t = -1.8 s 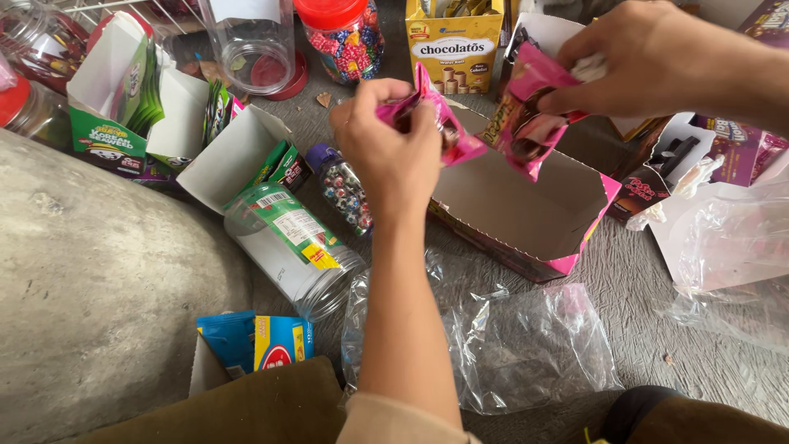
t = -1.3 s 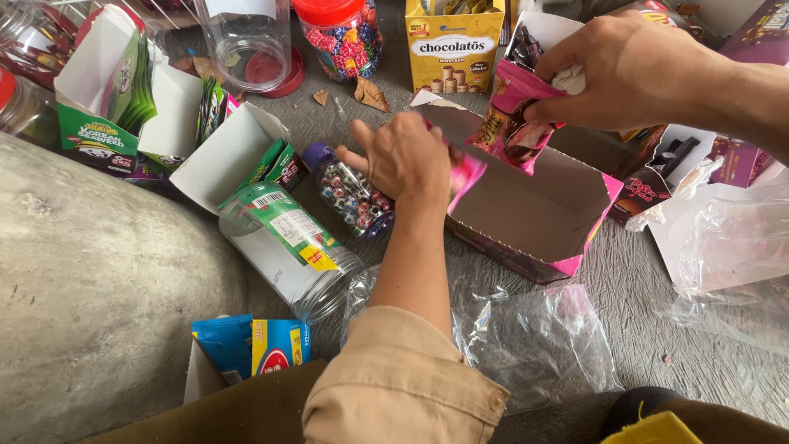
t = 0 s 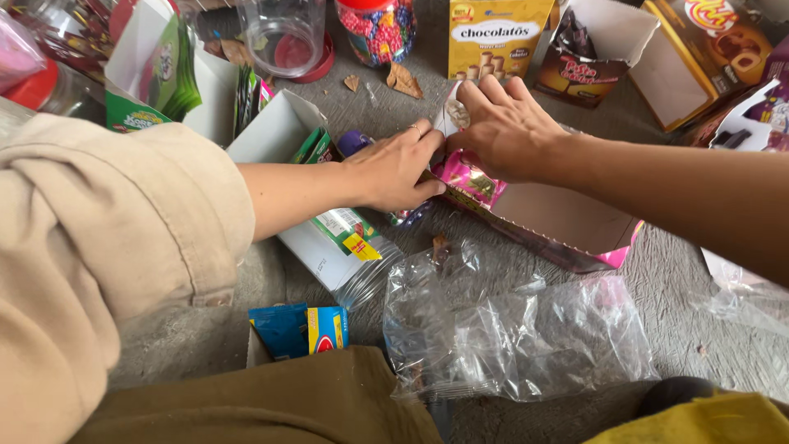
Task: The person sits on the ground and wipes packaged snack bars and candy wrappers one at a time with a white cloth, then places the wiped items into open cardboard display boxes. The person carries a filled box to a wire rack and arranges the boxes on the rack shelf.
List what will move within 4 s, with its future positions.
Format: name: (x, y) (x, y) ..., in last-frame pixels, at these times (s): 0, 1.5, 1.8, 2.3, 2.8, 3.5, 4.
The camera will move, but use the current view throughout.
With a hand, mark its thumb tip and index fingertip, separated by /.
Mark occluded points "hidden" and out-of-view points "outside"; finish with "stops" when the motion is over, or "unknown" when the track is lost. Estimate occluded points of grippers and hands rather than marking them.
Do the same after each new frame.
pink Choco Pie packet: (473, 178) (477, 172) (468, 174) (474, 175) (489, 182) stops
pink cardboard display box: (549, 203) (539, 175) (538, 173) (538, 171) (559, 192) stops
clear plastic bag with silver edge: (755, 290) (755, 290) (755, 290) (755, 290) (755, 290) (755, 290) outside
left hand: (440, 188)/(433, 150) (429, 198)/(459, 153) (425, 198)/(444, 155) (429, 209)/(451, 154) (505, 212)/(512, 166) (643, 198)/(693, 180) (685, 209)/(750, 247)
right hand: (465, 165)/(456, 154) (504, 166)/(494, 142) (490, 169)/(464, 155) (512, 173)/(490, 153) (552, 185)/(519, 169) (771, 191)/(694, 181) outside

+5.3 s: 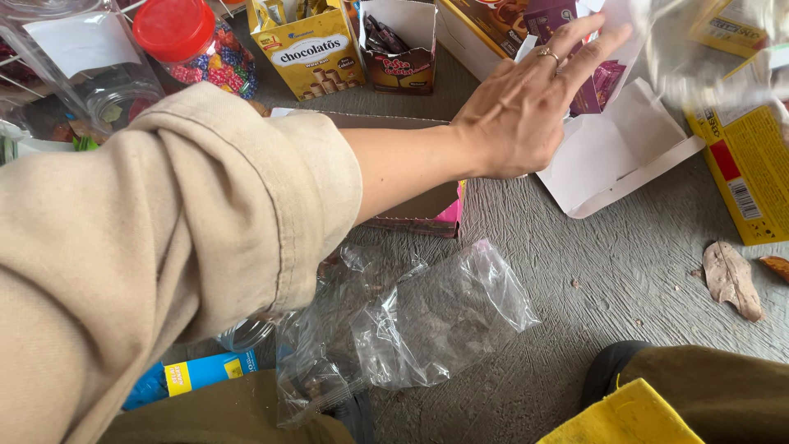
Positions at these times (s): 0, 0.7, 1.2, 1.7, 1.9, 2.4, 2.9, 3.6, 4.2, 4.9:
small white tissue wad: hidden (630, 149) (589, 159) (528, 149) (411, 188) (318, 249) (301, 258) (316, 176) (335, 129) hidden
crumpled white cloth: (528, 136) (528, 136) (520, 176) (518, 212) (394, 262) (356, 299) (343, 308) (346, 237) (363, 212) (414, 153)
blue Slai O'lai cardboard box: (203, 376) (203, 376) (203, 376) (203, 376) (203, 376) (203, 376) (207, 382) (262, 308) (296, 305) (248, 349)
blue and yellow Slai O'lai snack pack: (145, 387) (145, 387) (145, 387) (145, 387) (145, 387) (145, 387) (190, 374) (275, 268) (293, 219) (391, 173)
left hand: (545, 109)/(610, 25) (446, 133)/(492, 103) (401, 170)/(437, 139) (326, 178)/(346, 162) (281, 221)/(300, 199) (233, 373)/(199, 256) (199, 390)/(199, 347) (280, 210)/(288, 190) (288, 237)/(300, 215) (292, 226)/(332, 203)
right hand: (682, 48)/(683, 41) (570, 144)/(580, 117) (539, 142)/(547, 144) (517, 177)/(502, 165) (414, 229)/(405, 217) (302, 284)/(315, 277) (287, 293)/(297, 284) (299, 219)/(313, 183) (320, 150)/(320, 138) (426, 125)/(432, 124)

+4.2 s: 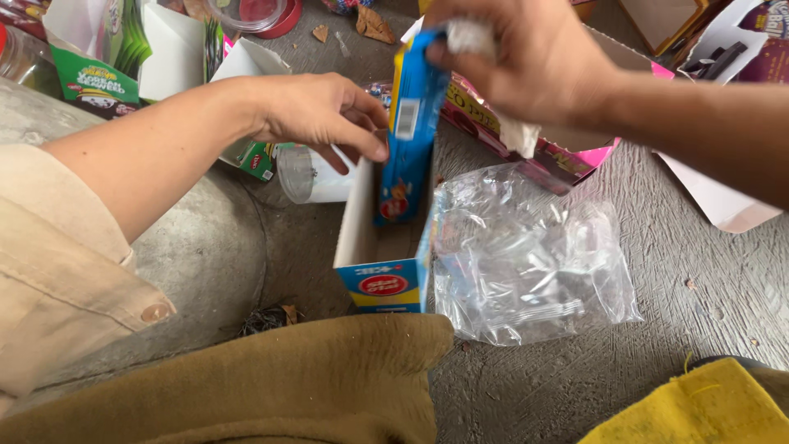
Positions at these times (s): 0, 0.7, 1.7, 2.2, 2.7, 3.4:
crumpled white cloth: (518, 131) (546, 82) (414, 70) (403, 143) (481, 37) (408, 229)
blue Slai O'lai cardboard box: (388, 228) (340, 259) stops
blue and yellow Slai O'lai snack pack: (411, 130) (491, 116) (428, 136) (432, 108) (455, 142) (435, 167)
left hand: (379, 158)/(391, 139) (386, 146)/(429, 131) (403, 30)/(442, 43) (394, 23)/(454, 57) (428, 58)/(476, 99) (400, 116)/(446, 142)
right hand: (446, 60)/(448, 46) (543, 68)/(549, 69) (451, 94)/(415, 63) (478, 165)/(432, 166) (499, 44)/(480, 33) (465, 256)/(423, 246)

